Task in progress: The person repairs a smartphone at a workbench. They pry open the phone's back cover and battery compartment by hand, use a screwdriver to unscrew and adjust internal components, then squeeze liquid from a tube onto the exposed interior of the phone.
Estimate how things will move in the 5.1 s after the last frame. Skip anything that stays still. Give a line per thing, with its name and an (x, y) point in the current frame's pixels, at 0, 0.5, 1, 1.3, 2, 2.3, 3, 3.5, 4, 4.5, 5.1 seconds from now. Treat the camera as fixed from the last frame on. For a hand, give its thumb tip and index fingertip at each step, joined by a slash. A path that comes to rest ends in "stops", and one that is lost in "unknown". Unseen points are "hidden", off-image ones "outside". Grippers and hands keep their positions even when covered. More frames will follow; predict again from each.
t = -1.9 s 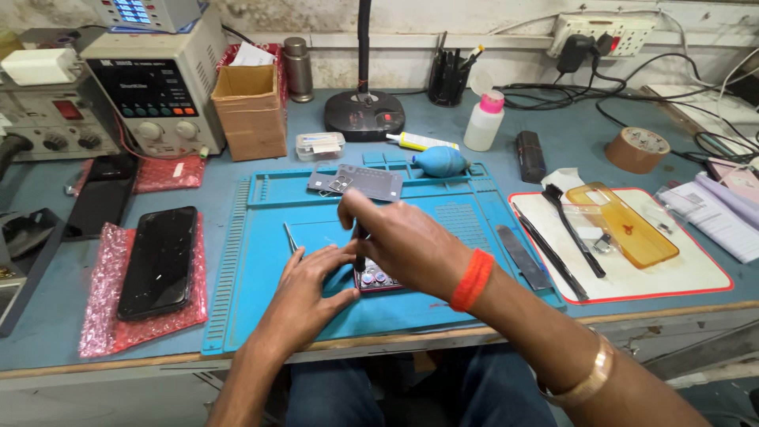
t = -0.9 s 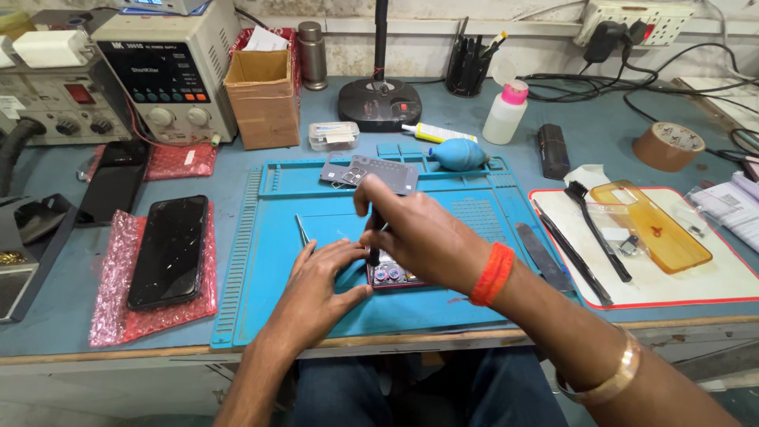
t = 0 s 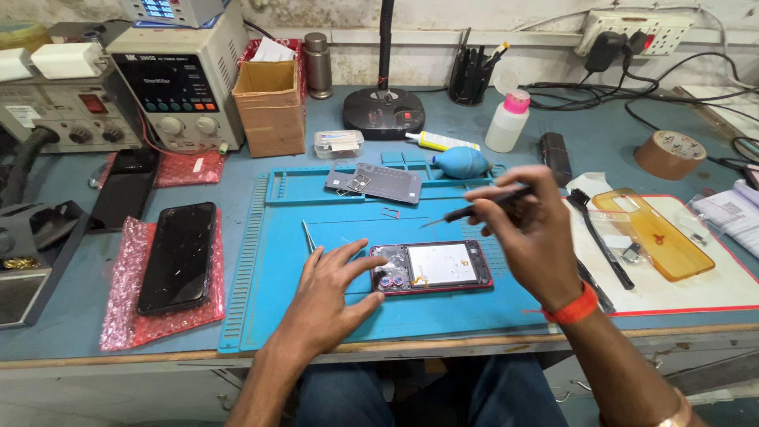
black precision screwdriver: (478, 208) (515, 241) (513, 243) (513, 244) (480, 244) (480, 242) (469, 224) stops
yellow and white glue tube: (447, 142) (447, 142) (447, 142) (447, 142) (447, 142) (447, 142) (447, 142) (447, 142) (441, 140) (452, 207) (450, 241)
small white tube cap: (412, 136) (412, 136) (412, 136) (412, 136) (412, 136) (412, 136) (412, 136) (412, 136) (406, 140) (393, 207) (391, 254)
left hand: (378, 300)/(384, 259) (406, 313)/(418, 281) (412, 319)/(418, 269) (413, 320)/(421, 275) (415, 315)/(411, 268) (378, 239)/(375, 215) (396, 240)/(393, 225) (384, 237)/(380, 234) (387, 235)/(385, 230) (410, 226)/(403, 194) (400, 257)/(402, 250)
right hand: (480, 206)/(498, 186) (529, 240)/(547, 231) (528, 243)/(546, 231) (527, 243)/(543, 232) (493, 253)/(486, 240) (480, 257)/(481, 236) (484, 255)/(487, 231) (450, 147)/(455, 124) (439, 154)/(443, 139) (477, 217)/(468, 192) (489, 237)/(473, 233)

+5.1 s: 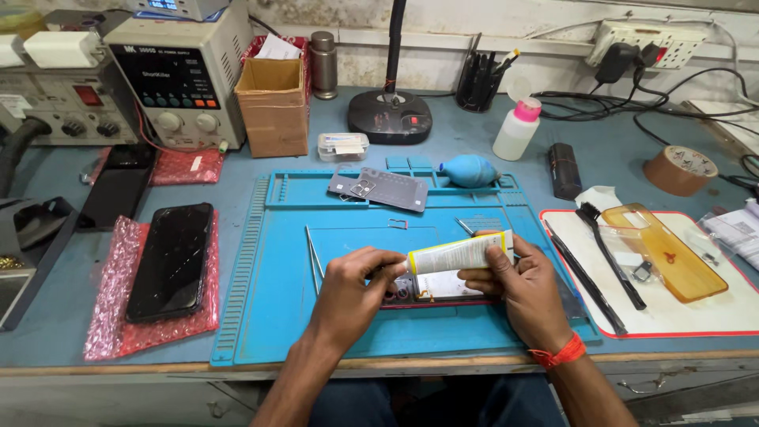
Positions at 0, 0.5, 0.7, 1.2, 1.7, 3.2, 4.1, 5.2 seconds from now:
yellow and white glue tube: (458, 254) (464, 255) (462, 258) (467, 259) (467, 258) (467, 258) (469, 259) (485, 249)
small white tube cap: (397, 266) (400, 263) (399, 269) (406, 267) (407, 266) (403, 264) (408, 269) (362, 257)
left hand: (402, 266)/(404, 258) (406, 266)/(402, 247) (400, 257)/(396, 267) (407, 266)/(406, 267) (408, 265)/(405, 267) (399, 268)/(393, 259) (409, 272)/(410, 260) (365, 258)/(372, 246)
right hand: (494, 248)/(477, 243) (498, 244)/(480, 246) (496, 247)/(480, 246) (500, 247)/(484, 248) (501, 246)/(487, 246) (489, 250)/(484, 248) (495, 250)/(489, 242) (516, 242)/(507, 233)

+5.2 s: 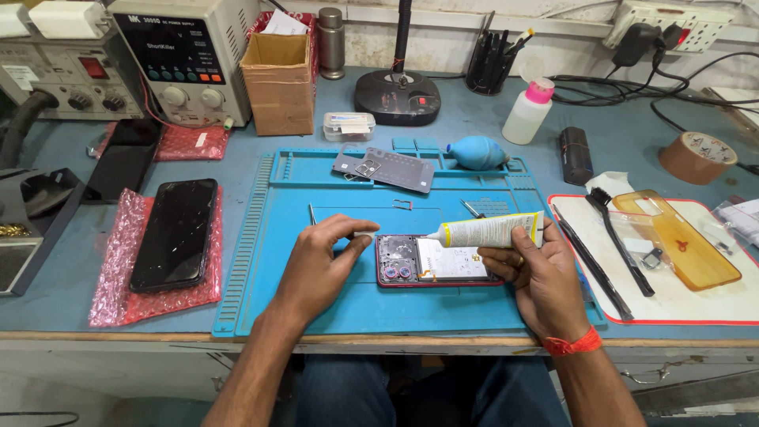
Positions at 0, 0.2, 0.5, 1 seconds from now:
left hand: (369, 240)/(376, 229) (354, 239)/(362, 226) (360, 243)/(366, 234) (364, 246)/(371, 237)

